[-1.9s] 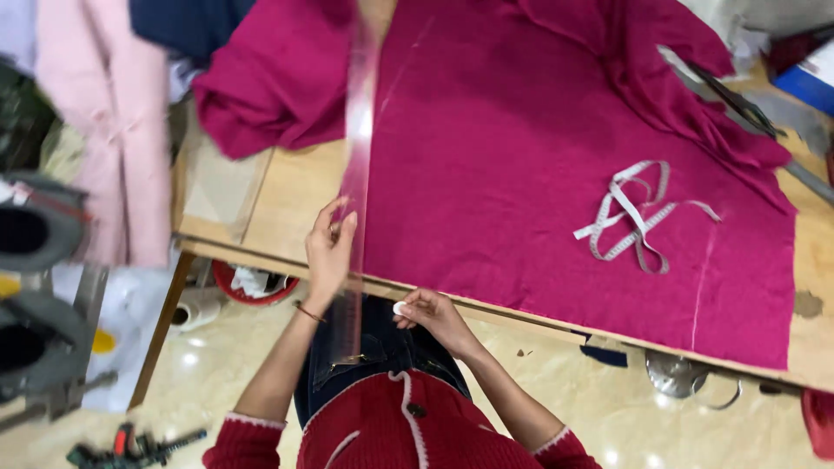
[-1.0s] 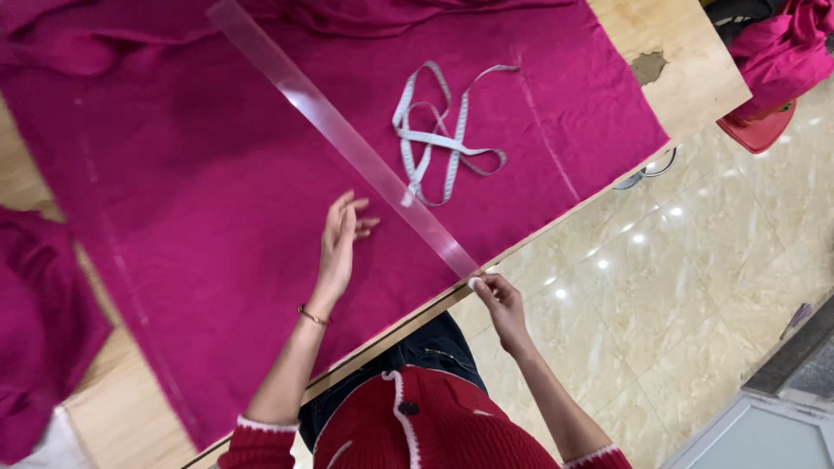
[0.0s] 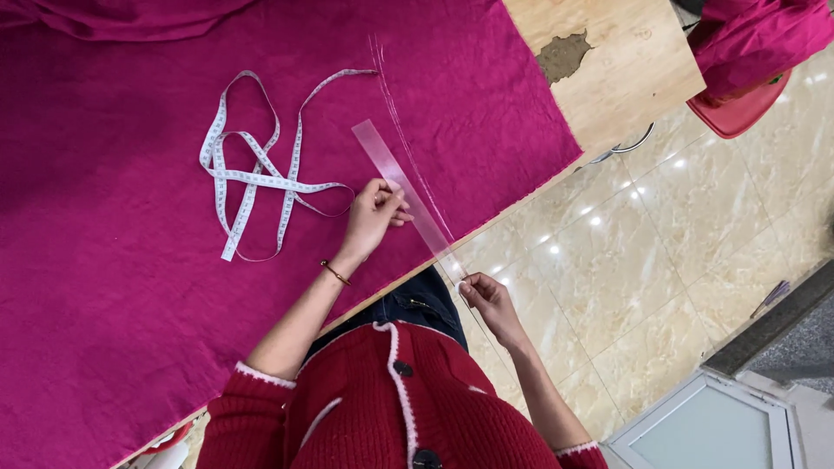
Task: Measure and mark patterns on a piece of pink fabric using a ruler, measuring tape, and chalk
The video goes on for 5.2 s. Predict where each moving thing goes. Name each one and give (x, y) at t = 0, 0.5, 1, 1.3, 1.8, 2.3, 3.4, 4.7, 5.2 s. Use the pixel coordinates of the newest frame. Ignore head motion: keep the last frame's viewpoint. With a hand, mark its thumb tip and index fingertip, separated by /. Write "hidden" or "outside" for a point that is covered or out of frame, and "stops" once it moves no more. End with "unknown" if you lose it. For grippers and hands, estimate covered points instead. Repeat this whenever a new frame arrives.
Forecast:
clear plastic ruler: (452, 266) (456, 273) (456, 284) (454, 284) (468, 286) (472, 290) (475, 303) (443, 243) (441, 233)
round white tailor's chalk: (461, 287) (476, 285) (444, 226) (477, 220) (462, 285) (468, 292) (469, 229) (468, 297) (460, 281)
left hand: (401, 193)/(398, 189) (404, 212)/(399, 205) (398, 217)/(393, 208) (398, 217)/(395, 209) (419, 203)/(418, 202) (414, 187)/(412, 186) (426, 206)/(420, 205) (385, 133)/(385, 129) (388, 129)/(385, 121)
right hand: (461, 285)/(461, 288) (473, 285)/(474, 285) (444, 231)/(450, 232) (478, 221)/(484, 222) (460, 281)/(460, 288) (469, 288)/(469, 292) (466, 229)/(472, 230) (471, 295)/(470, 299) (463, 278)/(461, 284)

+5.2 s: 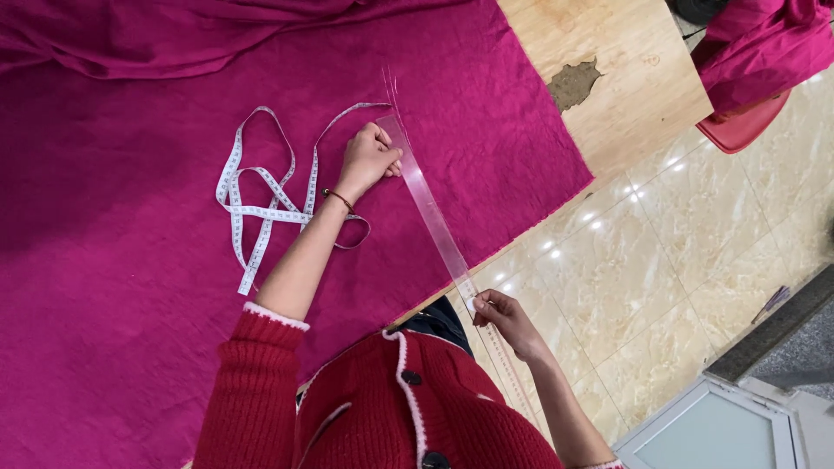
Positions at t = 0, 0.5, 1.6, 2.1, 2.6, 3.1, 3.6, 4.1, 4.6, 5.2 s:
clear plastic ruler: (452, 258) (448, 250) (444, 243) (443, 242) (444, 246) (440, 240) (443, 243) (440, 241) (433, 234) (432, 233)
round white tailor's chalk: (472, 305) (467, 294) (463, 289) (464, 289) (476, 212) (396, 97) (433, 118) (417, 114) (377, 47) (448, 93)
right hand: (475, 303)/(472, 308) (469, 293)/(467, 300) (463, 288)/(462, 294) (465, 289)/(463, 292) (478, 214)/(480, 215) (398, 102)/(393, 92) (433, 119)/(436, 115) (417, 114)/(421, 111) (381, 47)/(382, 44) (449, 91)/(455, 79)

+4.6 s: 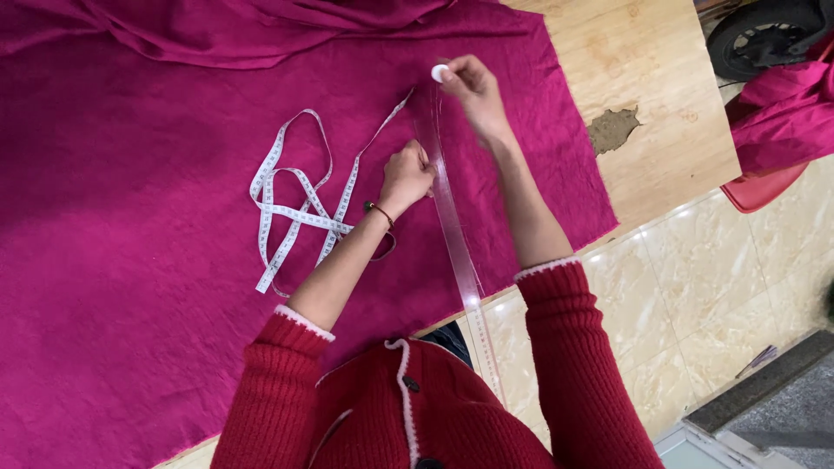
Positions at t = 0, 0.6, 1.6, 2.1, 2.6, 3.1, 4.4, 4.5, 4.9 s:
clear plastic ruler: (460, 261) (459, 259) (460, 255) (458, 253) (458, 252) (459, 256) (472, 246) (484, 220) (425, 200)
white measuring tape: (301, 215) (301, 215) (301, 215) (301, 215) (301, 215) (301, 215) (301, 215) (300, 219) (332, 227)
round white tailor's chalk: (439, 73) (495, 124) (484, 133) (491, 128) (494, 124) (433, 102) (503, 328) (508, 315) (462, 298)
left hand: (429, 167)/(427, 166) (432, 166)/(431, 163) (431, 156)/(429, 154) (432, 157)/(429, 154) (434, 158)/(430, 154) (429, 155)/(427, 155) (389, 180)/(354, 166) (357, 199)/(298, 173) (285, 215)/(268, 182)
right hand: (443, 74)/(445, 71) (496, 122)/(503, 111) (485, 133)/(488, 122) (492, 131)/(494, 118) (495, 127)/(498, 115) (432, 102)/(431, 99) (504, 331)/(502, 333) (513, 314)/(511, 316) (468, 297)/(467, 297)

